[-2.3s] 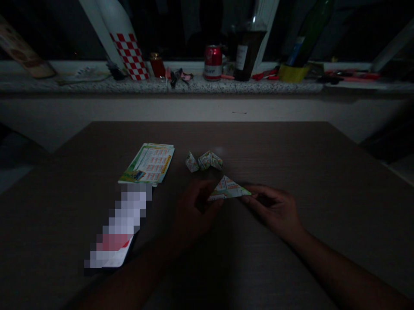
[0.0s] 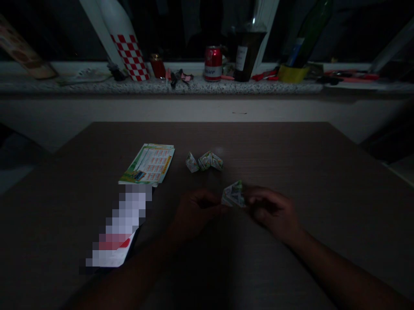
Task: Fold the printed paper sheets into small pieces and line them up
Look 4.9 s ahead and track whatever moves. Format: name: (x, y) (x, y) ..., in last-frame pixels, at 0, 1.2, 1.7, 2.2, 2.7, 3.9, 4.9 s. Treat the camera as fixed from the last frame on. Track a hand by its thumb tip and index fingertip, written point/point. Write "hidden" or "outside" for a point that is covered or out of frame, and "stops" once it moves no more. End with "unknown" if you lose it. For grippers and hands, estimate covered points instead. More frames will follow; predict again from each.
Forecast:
folded printed paper: (234, 195) (236, 208) (235, 219) (235, 225) (237, 222) (236, 225) (234, 201)
left hand: (230, 209)/(221, 208) (228, 208)/(223, 209) (235, 220)/(236, 214) (236, 222)/(228, 224) (233, 220)/(230, 217) (231, 216)/(234, 216) (230, 211)/(230, 202)
right hand: (250, 212)/(244, 198) (243, 211)/(247, 217) (241, 224)/(247, 230) (242, 225)/(251, 234) (239, 215)/(240, 205) (238, 217)/(239, 219) (239, 210)/(239, 206)

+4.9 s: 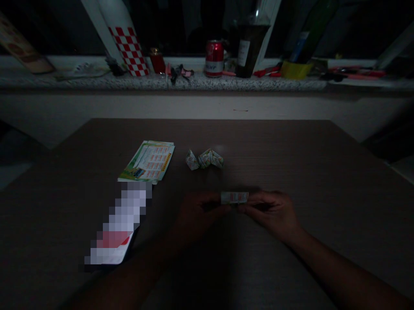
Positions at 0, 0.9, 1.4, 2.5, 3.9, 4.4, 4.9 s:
folded printed paper: (234, 199) (234, 206) (235, 212) (234, 192) (235, 212) (235, 215) (235, 209)
left hand: (230, 209)/(230, 200) (231, 208)/(224, 217) (230, 206)/(226, 211) (230, 204)/(218, 181) (230, 207)/(228, 212) (230, 206)/(228, 209) (226, 203)/(225, 206)
right hand: (239, 209)/(239, 204) (238, 209)/(241, 215) (239, 208)/(242, 213) (239, 205)/(243, 184) (238, 207)/(242, 212) (238, 208)/(238, 209) (239, 205)/(240, 208)

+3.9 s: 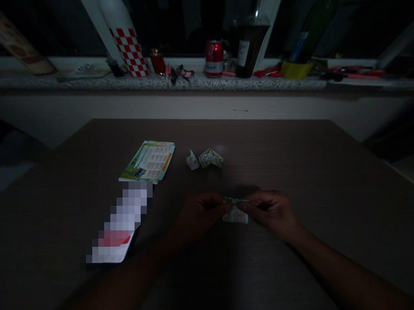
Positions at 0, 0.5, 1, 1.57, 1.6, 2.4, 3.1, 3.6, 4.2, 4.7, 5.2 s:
folded printed paper: (235, 211) (235, 214) (235, 208) (234, 197) (234, 198) (237, 199) (237, 202) (237, 206) (237, 208) (235, 217) (237, 212)
left hand: (230, 206)/(228, 211) (230, 205)/(229, 208) (226, 203)/(225, 205) (227, 201)/(228, 188) (227, 201)/(229, 190) (225, 207)/(227, 196) (226, 205)/(228, 204) (229, 203)/(228, 211) (228, 205)/(220, 207) (231, 206)/(231, 199) (226, 203)/(228, 205)
right hand: (239, 206)/(242, 211) (238, 207)/(239, 208) (239, 205)/(240, 207) (244, 206)/(245, 199) (244, 206)/(245, 199) (247, 209)/(241, 196) (250, 203)/(242, 205) (243, 204)/(246, 211) (242, 204)/(251, 212) (238, 212)/(249, 217) (240, 203)/(240, 202)

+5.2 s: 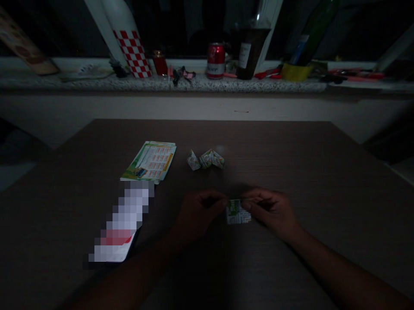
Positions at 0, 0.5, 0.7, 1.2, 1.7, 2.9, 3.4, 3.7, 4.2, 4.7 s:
folded printed paper: (238, 212) (240, 214) (241, 214) (241, 214) (239, 212) (242, 199) (239, 196) (238, 193) (237, 198) (238, 198)
left hand: (228, 203)/(229, 205) (228, 205)/(230, 205) (228, 205)/(230, 206) (228, 204)/(229, 206) (227, 202)/(229, 204) (231, 204)/(234, 214) (227, 200)/(228, 211) (228, 200)/(228, 210) (231, 207)/(233, 205) (227, 208)/(234, 199)
right hand: (241, 204)/(241, 203) (245, 204)/(245, 211) (243, 204)/(248, 217) (241, 209)/(245, 220) (237, 216)/(238, 222) (241, 210)/(242, 218) (240, 209)/(243, 216) (243, 206)/(244, 211) (243, 204)/(243, 202) (246, 202)/(245, 199)

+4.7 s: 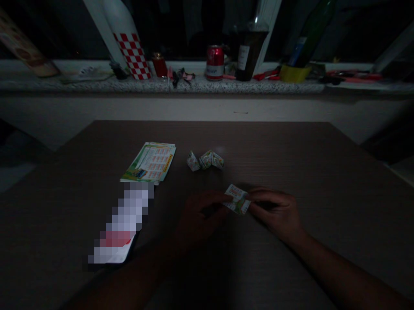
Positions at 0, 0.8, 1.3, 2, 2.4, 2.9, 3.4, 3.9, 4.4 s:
folded printed paper: (237, 199) (238, 196) (237, 200) (234, 213) (235, 207) (238, 211) (243, 220) (241, 213) (239, 208)
left hand: (227, 209)/(233, 200) (231, 207)/(233, 205) (231, 207)/(224, 211) (234, 208)/(233, 214) (229, 202)/(230, 208) (230, 206)/(231, 214) (235, 217)/(233, 223) (233, 210)/(232, 218) (231, 206)/(230, 216)
right hand: (246, 203)/(245, 200) (246, 203)/(246, 207) (244, 203)/(251, 212) (239, 214)/(249, 218) (238, 217)/(244, 220) (242, 212)/(246, 227) (248, 208)/(252, 231) (245, 218)/(249, 238) (240, 222)/(249, 237)

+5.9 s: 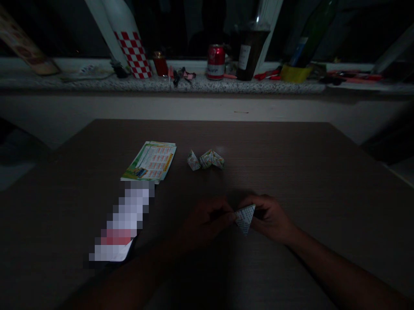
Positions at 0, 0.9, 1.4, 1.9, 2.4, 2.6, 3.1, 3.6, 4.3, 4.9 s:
folded printed paper: (245, 218) (245, 224) (239, 224) (243, 223) (244, 223) (244, 224) (244, 221) (238, 202) (236, 199) (235, 204)
left hand: (236, 216)/(230, 224) (235, 218)/(231, 229) (233, 210)/(227, 224) (237, 210)/(228, 224) (231, 204)/(226, 223) (236, 210)/(226, 228) (235, 210)/(227, 227) (228, 201)/(226, 217) (232, 210)/(233, 205) (233, 208)/(234, 201)
right hand: (239, 218)/(240, 218) (239, 222)/(242, 219) (240, 218)/(235, 215) (240, 221)/(242, 229) (237, 221)/(241, 229) (238, 221)/(240, 230) (239, 219)/(243, 222) (241, 214)/(238, 210) (242, 208)/(241, 206) (239, 211)/(240, 206)

